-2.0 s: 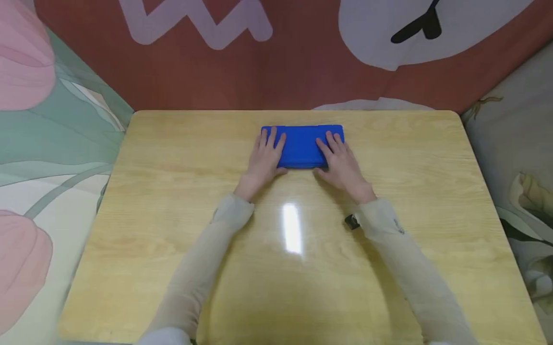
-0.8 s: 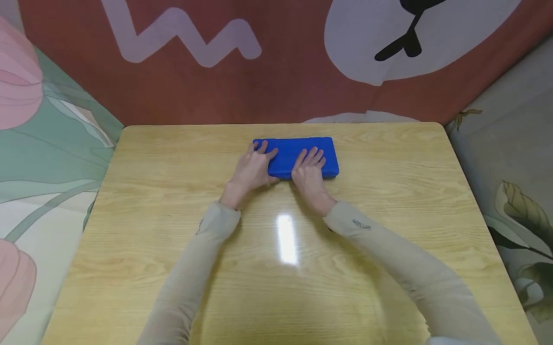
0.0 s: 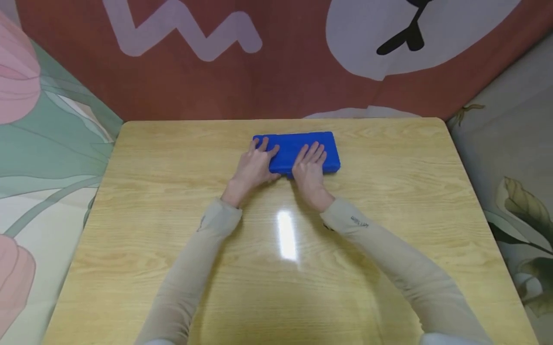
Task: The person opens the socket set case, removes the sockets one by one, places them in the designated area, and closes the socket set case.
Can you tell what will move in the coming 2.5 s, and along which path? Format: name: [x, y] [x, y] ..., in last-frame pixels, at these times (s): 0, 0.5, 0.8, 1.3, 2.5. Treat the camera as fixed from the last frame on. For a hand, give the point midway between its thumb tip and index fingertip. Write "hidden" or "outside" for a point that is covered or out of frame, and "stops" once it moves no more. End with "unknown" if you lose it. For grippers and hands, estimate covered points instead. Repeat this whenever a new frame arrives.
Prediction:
blue plastic socket set case: [296, 153] [295, 155] [294, 156] [295, 156] [293, 165]
left hand: [282, 161] [281, 162] [279, 162] [280, 162] [262, 169]
right hand: [306, 151] [305, 156] [300, 170] [306, 178] [310, 151]

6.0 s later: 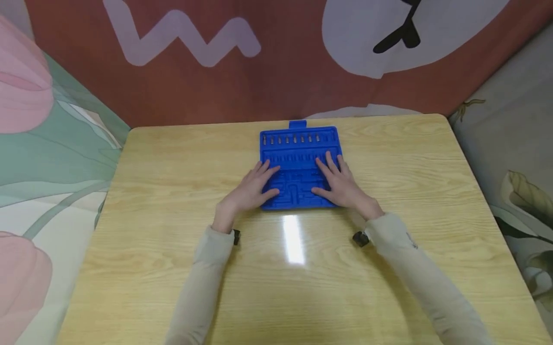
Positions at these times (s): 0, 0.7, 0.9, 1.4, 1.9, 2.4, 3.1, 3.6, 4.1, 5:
left hand: [281, 178] [293, 174] stops

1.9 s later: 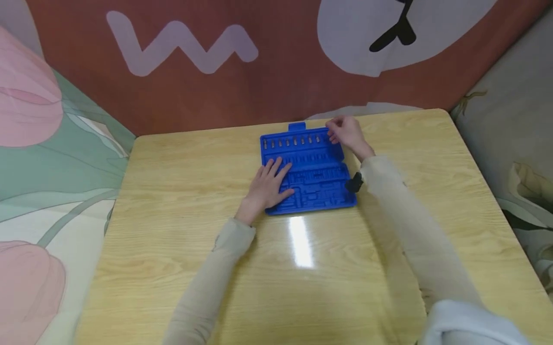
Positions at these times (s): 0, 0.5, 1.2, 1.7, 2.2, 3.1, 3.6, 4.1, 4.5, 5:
small silver socket: [318, 139] [318, 139] [316, 140] [317, 139] [316, 138] [324, 134] [343, 137] stops

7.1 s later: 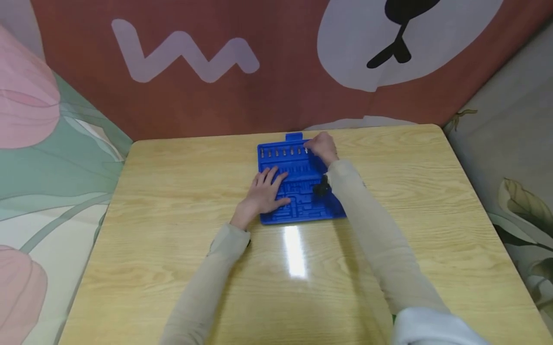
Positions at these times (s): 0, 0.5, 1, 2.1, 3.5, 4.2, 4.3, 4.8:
small silver socket: [307, 149] [307, 149] [310, 144] [341, 148] stops
right hand: [310, 147] [309, 140] [312, 138] [343, 142] [343, 145] [325, 138] [315, 141] [304, 147]

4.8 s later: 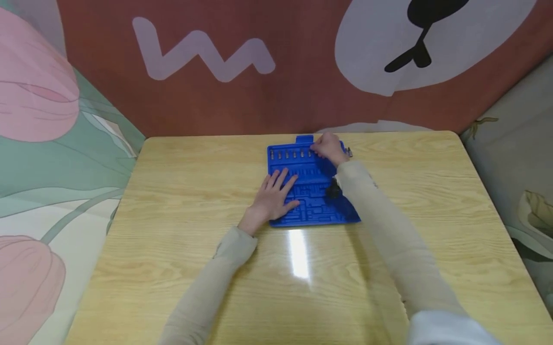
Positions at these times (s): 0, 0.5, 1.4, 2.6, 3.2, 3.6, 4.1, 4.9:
small silver socket: [310, 153] [309, 154] [311, 150] [359, 151] stops
right hand: [316, 149] [314, 151] [314, 145] [361, 145] [357, 148] [357, 148] [359, 147] [354, 139]

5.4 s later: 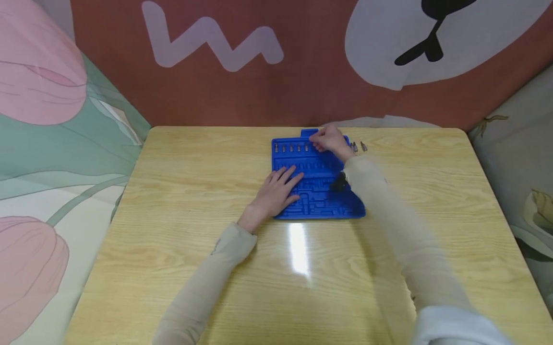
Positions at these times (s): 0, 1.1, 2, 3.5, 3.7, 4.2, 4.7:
small silver socket: [306, 148] [306, 148] [328, 132] [362, 147] stops
right hand: [315, 139] [310, 144] [334, 125] [365, 149] [364, 149] [371, 141] [369, 145]

